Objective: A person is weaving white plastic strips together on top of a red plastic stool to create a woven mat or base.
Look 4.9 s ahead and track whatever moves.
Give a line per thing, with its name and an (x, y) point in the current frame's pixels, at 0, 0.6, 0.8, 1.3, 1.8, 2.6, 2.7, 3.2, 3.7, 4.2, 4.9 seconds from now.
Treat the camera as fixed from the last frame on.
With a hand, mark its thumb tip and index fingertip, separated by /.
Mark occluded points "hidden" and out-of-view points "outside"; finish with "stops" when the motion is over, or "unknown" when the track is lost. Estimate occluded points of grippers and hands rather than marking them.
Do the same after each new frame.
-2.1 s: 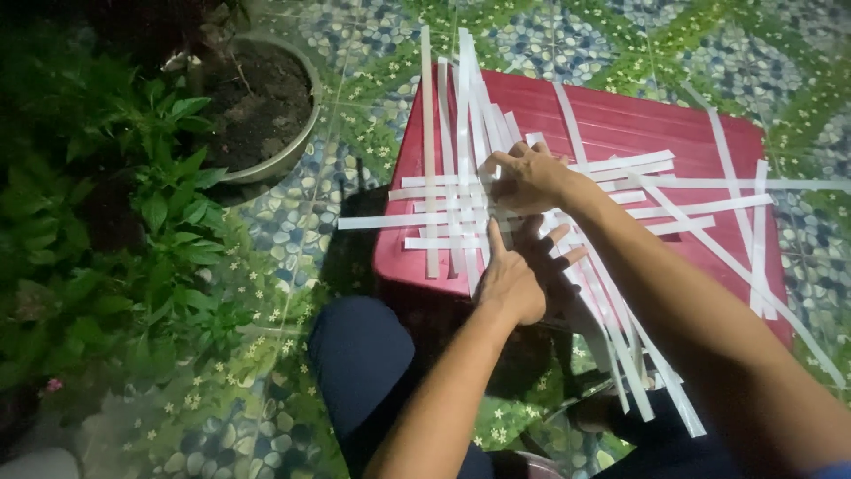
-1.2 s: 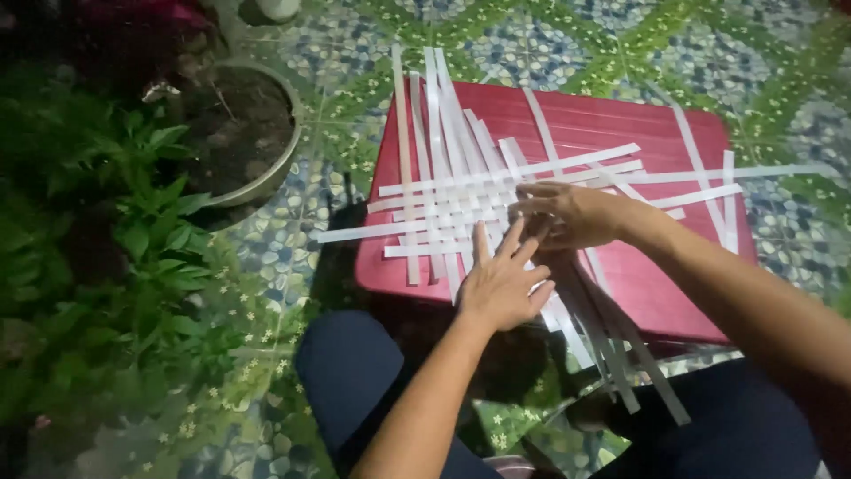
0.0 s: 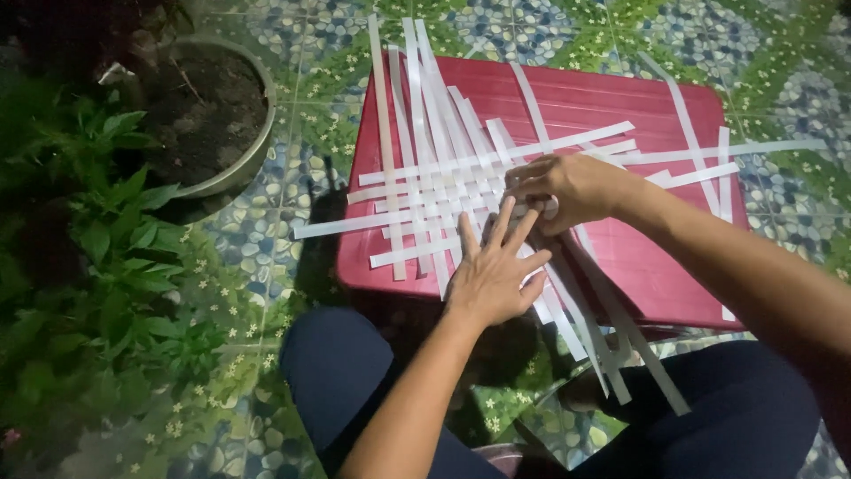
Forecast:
left hand: (543, 275)/(546, 259) (542, 272)/(549, 260) (541, 273)/(540, 264) (536, 266)/(528, 277) (536, 268)/(534, 264) (537, 283)/(526, 290) (536, 284)/(527, 291) (536, 280)/(528, 288) (531, 283)/(521, 288) (531, 288)/(521, 285) (527, 291)/(520, 285)
right hand: (545, 227)/(516, 201) (546, 235)/(521, 208) (532, 221)/(517, 206) (538, 229)/(510, 210) (545, 235)/(513, 210) (508, 240)/(489, 203) (510, 237)/(487, 202) (507, 235)/(485, 203) (503, 228)/(483, 199) (505, 231)/(480, 198) (490, 225)/(476, 208)

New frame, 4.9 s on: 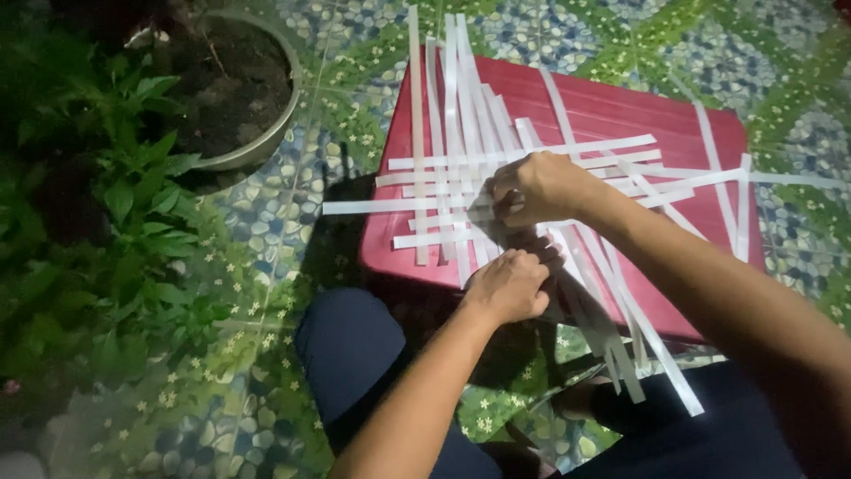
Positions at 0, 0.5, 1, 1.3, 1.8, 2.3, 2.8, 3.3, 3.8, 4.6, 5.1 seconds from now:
left hand: (540, 292)/(533, 286) (540, 290)/(534, 285) (546, 287)/(534, 286) (542, 288)/(534, 285) (544, 285)/(537, 280) (545, 286)/(536, 280) (528, 295)/(529, 286) (531, 292)/(530, 285) (534, 289)/(529, 282) (519, 337)/(548, 322) (383, 351)/(387, 341)
right hand: (510, 224)/(498, 206) (507, 222)/(507, 207) (525, 231)/(512, 215) (525, 228)/(513, 214) (523, 224)/(518, 197) (505, 172)/(500, 152) (497, 176)/(492, 151) (494, 178)/(491, 153) (499, 180)/(494, 155) (752, 231)/(761, 196) (716, 273)/(731, 249)

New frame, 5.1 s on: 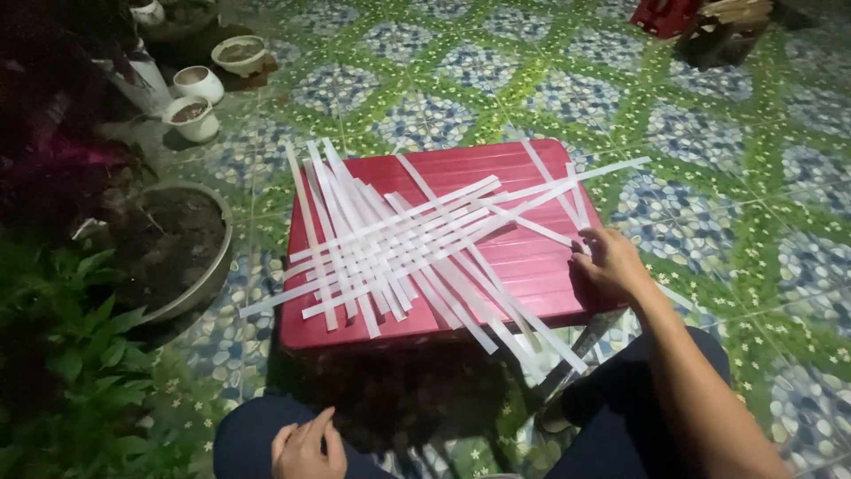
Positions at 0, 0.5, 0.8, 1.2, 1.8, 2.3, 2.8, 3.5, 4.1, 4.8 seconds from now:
long white plastic strip: (480, 261) (480, 261) (480, 261) (447, 217) (473, 248) (483, 260) (483, 260) (477, 253) (473, 252) (463, 241)
left hand: (328, 422)/(333, 412) (304, 448)/(307, 422) (345, 351)/(319, 318) (429, 262)/(419, 233) stops
right hand: (575, 256)/(580, 234) (564, 254)/(557, 237) (476, 240)/(472, 221) (454, 248)/(448, 239) (460, 275)/(449, 269) (452, 288)/(454, 276) (446, 285)/(448, 279) (460, 274)/(466, 266) (462, 272)/(453, 275) (464, 260)/(461, 253)

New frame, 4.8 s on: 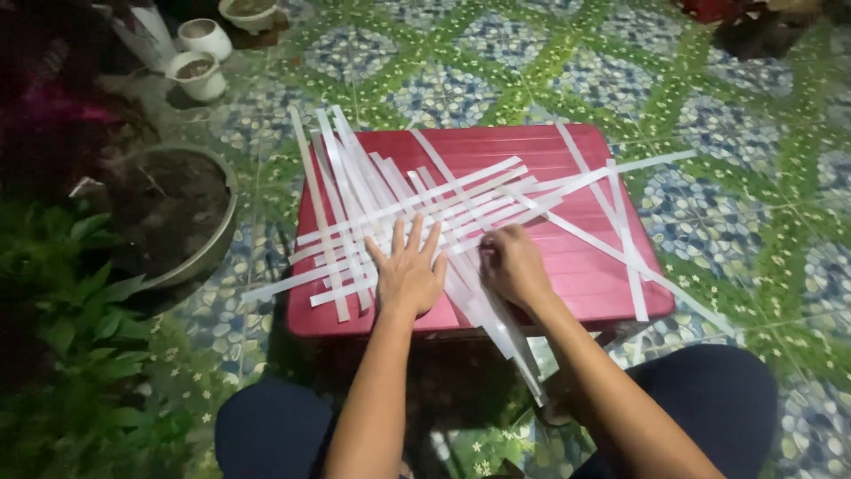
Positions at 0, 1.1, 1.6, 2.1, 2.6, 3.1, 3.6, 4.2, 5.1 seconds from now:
long white plastic strip: (625, 259) (625, 259) (625, 259) (625, 259) (625, 259) (611, 253) (629, 271) (623, 264) (665, 328)
long white plastic strip: (488, 233) (492, 246) (491, 249) (487, 252) (493, 263) stops
right hand: (486, 253)/(484, 245) (496, 258)/(494, 259) (491, 265)/(491, 261) (490, 270)/(481, 264) (554, 266)/(550, 238) (597, 258)/(598, 237) (608, 270)/(613, 260) (624, 266)/(620, 254) (668, 339)/(662, 321)

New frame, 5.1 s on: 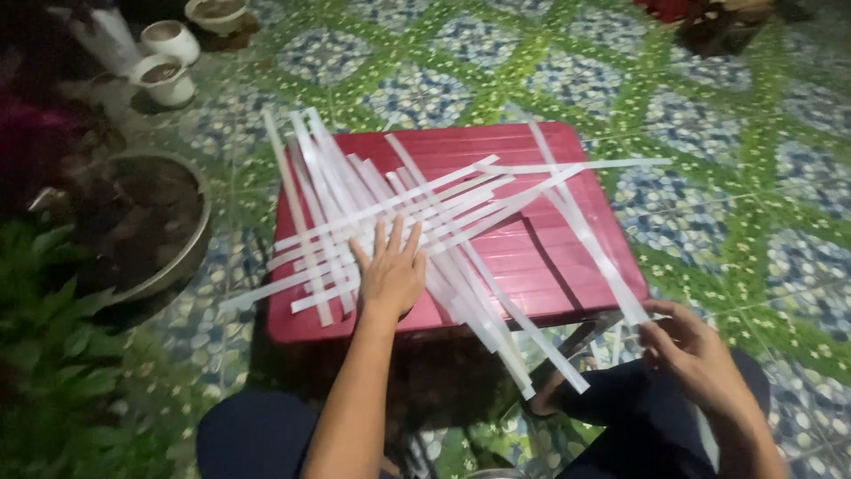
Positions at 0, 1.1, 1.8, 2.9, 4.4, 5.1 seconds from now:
long white plastic strip: (641, 317) (705, 327) (673, 342) (615, 281) (552, 315) (521, 320)
left hand: (425, 250)/(418, 220) (427, 466)/(426, 446) (287, 440)/(245, 416) (469, 229)/(462, 222) (477, 228)/(465, 223) (477, 219)/(475, 207)
right hand: (645, 327)/(638, 310) (712, 345)/(703, 337) (671, 349)/(664, 329) (592, 272)/(581, 262) (547, 308)/(541, 297) (533, 277)/(530, 267)

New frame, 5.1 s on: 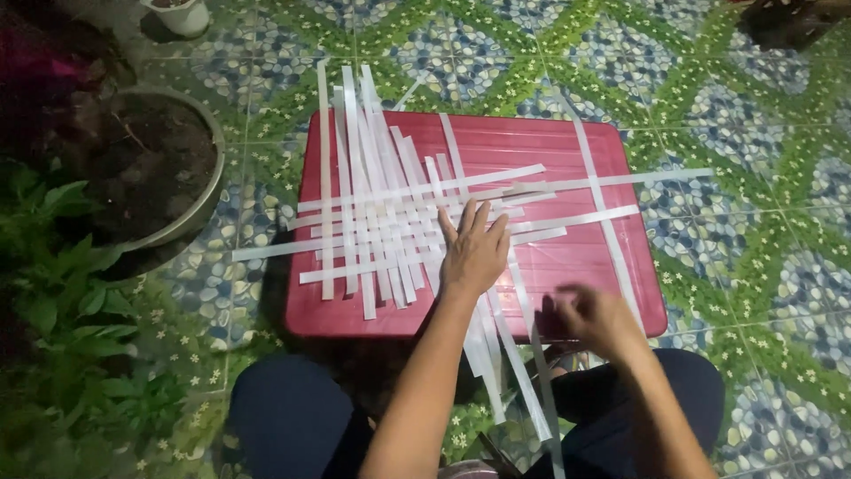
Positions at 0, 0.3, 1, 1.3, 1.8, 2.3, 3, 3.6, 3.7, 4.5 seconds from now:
long white plastic strip: (536, 343) (536, 343) (536, 343) (536, 343) (530, 332) (529, 330) (538, 325) (553, 323) stops
left hand: (508, 233)/(506, 218) (503, 233)/(504, 219) (497, 235)/(500, 218) (496, 237)/(500, 219) (490, 244)/(495, 225) (484, 236)/(469, 199) (486, 234)/(471, 202) (489, 228)/(481, 193) (490, 230)/(474, 196) (491, 234)/(470, 194)
right hand: (557, 305)/(554, 290) (524, 219)/(514, 213) (539, 201)/(548, 179) (547, 183)/(557, 166) (485, 218)/(479, 196) (477, 226)/(481, 210) (491, 205)/(492, 162) (486, 198)/(497, 187) (486, 199)/(498, 194) (489, 208)/(494, 207)

